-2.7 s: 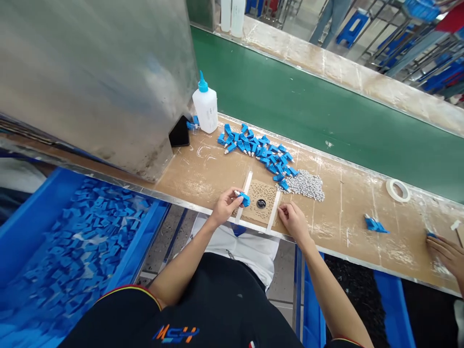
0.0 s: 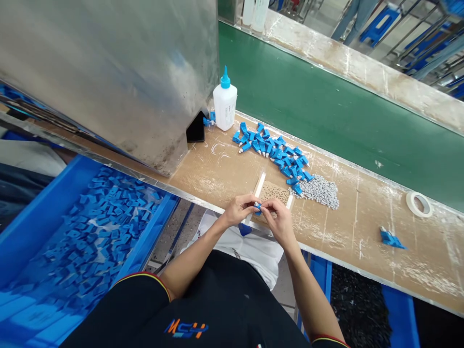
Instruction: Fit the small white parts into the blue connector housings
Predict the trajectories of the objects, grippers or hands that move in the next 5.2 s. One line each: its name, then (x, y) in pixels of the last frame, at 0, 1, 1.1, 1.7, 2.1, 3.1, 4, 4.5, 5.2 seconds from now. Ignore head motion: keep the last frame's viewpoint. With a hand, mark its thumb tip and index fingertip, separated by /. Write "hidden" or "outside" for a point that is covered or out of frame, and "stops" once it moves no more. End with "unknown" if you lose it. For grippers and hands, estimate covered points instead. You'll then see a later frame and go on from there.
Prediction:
blue connector housing: (257, 208) (318, 217) (326, 217) (390, 238) (407, 255) stops
blue connector housing: hidden hidden hidden hidden (307, 184) (262, 190) (259, 192) (259, 192) (252, 192)
left hand: (261, 209)/(260, 207) (298, 236)/(305, 210) (293, 222)/(300, 205) (299, 187)/(303, 190) (294, 187)/(297, 185) (257, 190)/(256, 187) stops
right hand: (261, 207)/(261, 211) (299, 219)/(298, 216) (307, 220)/(305, 216) (372, 228)/(372, 227) (308, 204)/(304, 202) (304, 205)/(306, 209) (293, 210)/(291, 214) (293, 210)/(292, 214) (273, 203)/(274, 206)

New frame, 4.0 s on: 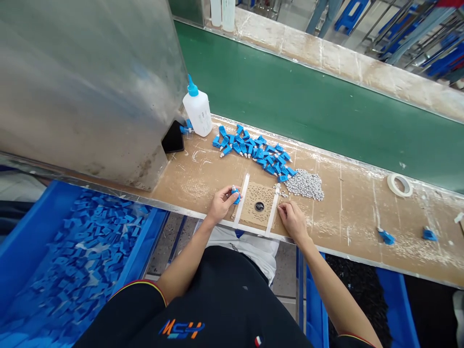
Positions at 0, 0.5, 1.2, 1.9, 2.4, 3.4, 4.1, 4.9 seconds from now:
blue connector housing: (236, 196) (237, 197) (235, 197) (241, 201) (241, 202) (248, 207) (316, 217) (378, 227)
left hand: (240, 194)/(239, 191) (240, 194)/(240, 191) (238, 195)/(240, 191) (240, 203)/(244, 196) (241, 204)/(243, 198) (249, 214)/(253, 202) (290, 197)/(290, 192) (251, 188)/(250, 184)
right hand: (279, 207)/(278, 211) (279, 207)/(278, 211) (259, 203)/(261, 206) (260, 202)/(259, 207) (243, 199)/(242, 203) (250, 210)/(250, 208) (317, 219)/(317, 219) (298, 197)/(293, 198)

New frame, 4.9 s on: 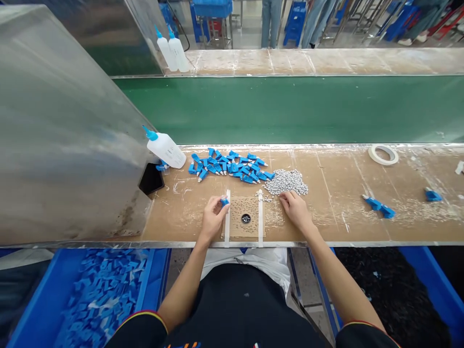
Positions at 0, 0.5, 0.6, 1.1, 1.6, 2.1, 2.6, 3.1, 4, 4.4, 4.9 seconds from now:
blue connector housing: (225, 201) (213, 211) (211, 212) (212, 211) (212, 212) (211, 216) (211, 216) (212, 217) (219, 221) stops
left hand: (229, 204)/(229, 199) (221, 214)/(221, 207) (221, 214)/(221, 207) (221, 214)/(221, 207) (220, 214)/(221, 207) (219, 214)/(218, 214) (219, 215)/(218, 213) (219, 216)/(219, 214) (222, 222)/(224, 216) (222, 225)/(224, 220) (224, 226)/(227, 223)
right hand: (280, 198)/(277, 200) (278, 208)/(279, 211) (269, 210)/(271, 214) (261, 214)/(263, 217) (261, 213)/(265, 217) (255, 210)/(263, 214) (245, 215)/(248, 219) (248, 211)/(251, 215) (243, 212)/(244, 217) (224, 220)/(225, 224) (226, 222)/(226, 227)

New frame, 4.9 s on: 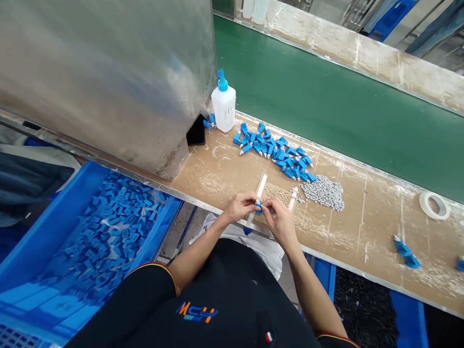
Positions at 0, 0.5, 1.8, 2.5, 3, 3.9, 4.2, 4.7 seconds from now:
blue connector housing: (258, 206) (262, 208) (401, 255) stops
blue connector housing: hidden hidden (248, 147) (244, 177) (251, 186) stops
left hand: (262, 210)/(260, 206) (270, 213)/(268, 206) (246, 155)/(246, 150) (245, 173)/(243, 171) (255, 183)/(249, 172) (254, 187)/(251, 181) stops
right hand: (263, 206)/(261, 210) (268, 214)/(268, 212) (369, 226)/(372, 221) (303, 202)/(302, 205) (309, 211)/(306, 213) (306, 208)/(306, 212) (297, 211)/(296, 216) (293, 210)/(292, 215)

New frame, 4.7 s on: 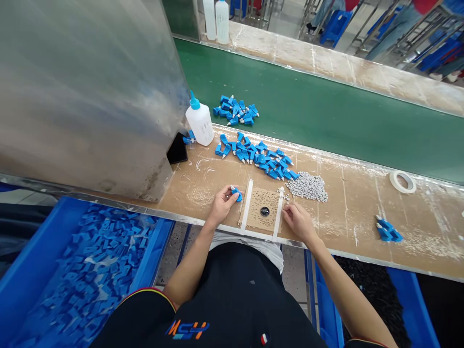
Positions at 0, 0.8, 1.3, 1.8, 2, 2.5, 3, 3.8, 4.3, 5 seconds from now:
blue connector housing: (237, 194) (238, 195) (237, 194) (245, 200) (255, 205) (259, 209) (265, 209) (318, 208) (423, 244) (423, 244)
bunch of blue connector housings: (236, 110) (236, 110) (236, 110) (236, 110) (236, 110) (236, 110) (236, 110) (236, 110) (236, 110) (300, 116)
blue connector housing: hidden (211, 117) (211, 117) (211, 117) (211, 117) (211, 117) (211, 117) (211, 117) (211, 117) (253, 120)
left hand: (240, 194)/(238, 189) (240, 195)/(239, 190) (240, 194)/(239, 190) (247, 199)/(244, 193) (257, 207)/(254, 200) (264, 212)/(261, 206) (269, 213)/(269, 207) (315, 211)/(308, 196) (266, 166)/(264, 168) (293, 116)/(293, 115)
right hand: (282, 209)/(282, 214) (273, 204)/(273, 209) (270, 206)/(271, 211) (278, 201)/(277, 206) (268, 205)/(266, 210) (267, 207)/(265, 212) (270, 214)/(270, 211) (329, 209)/(328, 209) (370, 185)/(371, 182) (296, 117)/(292, 117)

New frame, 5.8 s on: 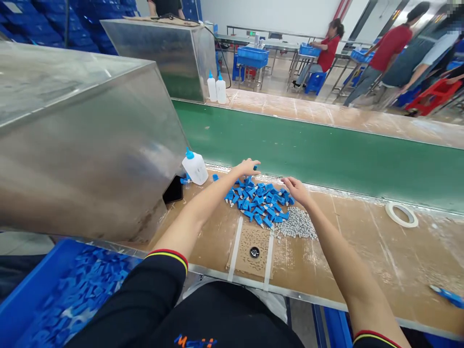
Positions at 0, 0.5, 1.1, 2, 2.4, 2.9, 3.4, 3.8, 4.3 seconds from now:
blue connector housing: (256, 167) (253, 168) (238, 235) (239, 245) (238, 243) (240, 245) (240, 243) stops
left hand: (259, 174)/(259, 168) (247, 176)/(252, 169) (237, 244)/(238, 231) (233, 253)/(238, 245) (233, 252)/(238, 244) (233, 252)/(237, 243) (228, 249)/(235, 244) stops
right hand: (280, 178)/(278, 184) (331, 264)/(322, 260) (281, 247)/(281, 249) (274, 250)/(275, 254) (274, 251)/(275, 255) (274, 251)/(276, 255) (274, 250)/(276, 254) (256, 253)/(258, 257) (265, 247)/(265, 251)

